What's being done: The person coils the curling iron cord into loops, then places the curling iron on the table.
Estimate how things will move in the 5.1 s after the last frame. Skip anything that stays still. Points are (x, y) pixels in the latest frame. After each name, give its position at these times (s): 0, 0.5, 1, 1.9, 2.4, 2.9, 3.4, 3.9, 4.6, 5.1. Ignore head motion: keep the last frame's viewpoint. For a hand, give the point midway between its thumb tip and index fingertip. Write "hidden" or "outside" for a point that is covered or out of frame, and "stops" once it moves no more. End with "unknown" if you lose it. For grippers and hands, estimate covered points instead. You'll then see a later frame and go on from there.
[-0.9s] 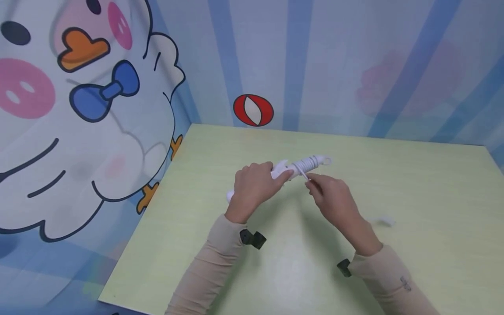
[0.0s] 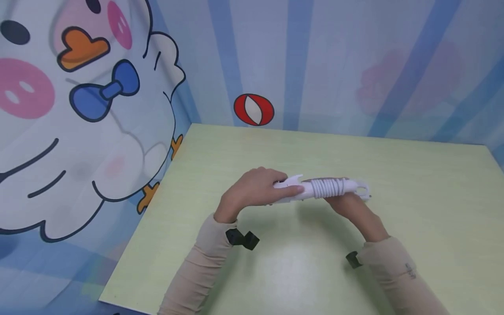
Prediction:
white curling iron with cord: (298, 190) (298, 202) (294, 211) (285, 175) (292, 174) (298, 193) (299, 210) (297, 208) (289, 187) (289, 186)
left hand: (287, 190) (289, 204) (287, 212) (279, 177) (283, 176) (286, 193) (289, 209) (293, 208) (284, 191) (283, 188)
right hand: (312, 186) (306, 184) (307, 184) (302, 184) (302, 186) (307, 187) (308, 183) (308, 180) (304, 188) (301, 194)

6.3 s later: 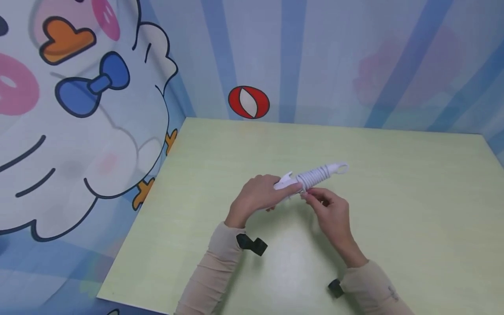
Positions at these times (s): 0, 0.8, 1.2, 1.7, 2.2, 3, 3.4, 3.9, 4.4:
white curling iron with cord: (290, 186) (295, 190) (297, 193) (301, 195) (300, 198) (300, 200) (301, 201) (301, 201) hidden
left hand: (288, 189) (290, 192) (291, 196) (294, 199) (292, 198) (301, 197) (302, 199) (303, 203) unknown
right hand: (301, 191) (305, 198) (303, 199) (317, 191) (313, 193) (314, 198) stops

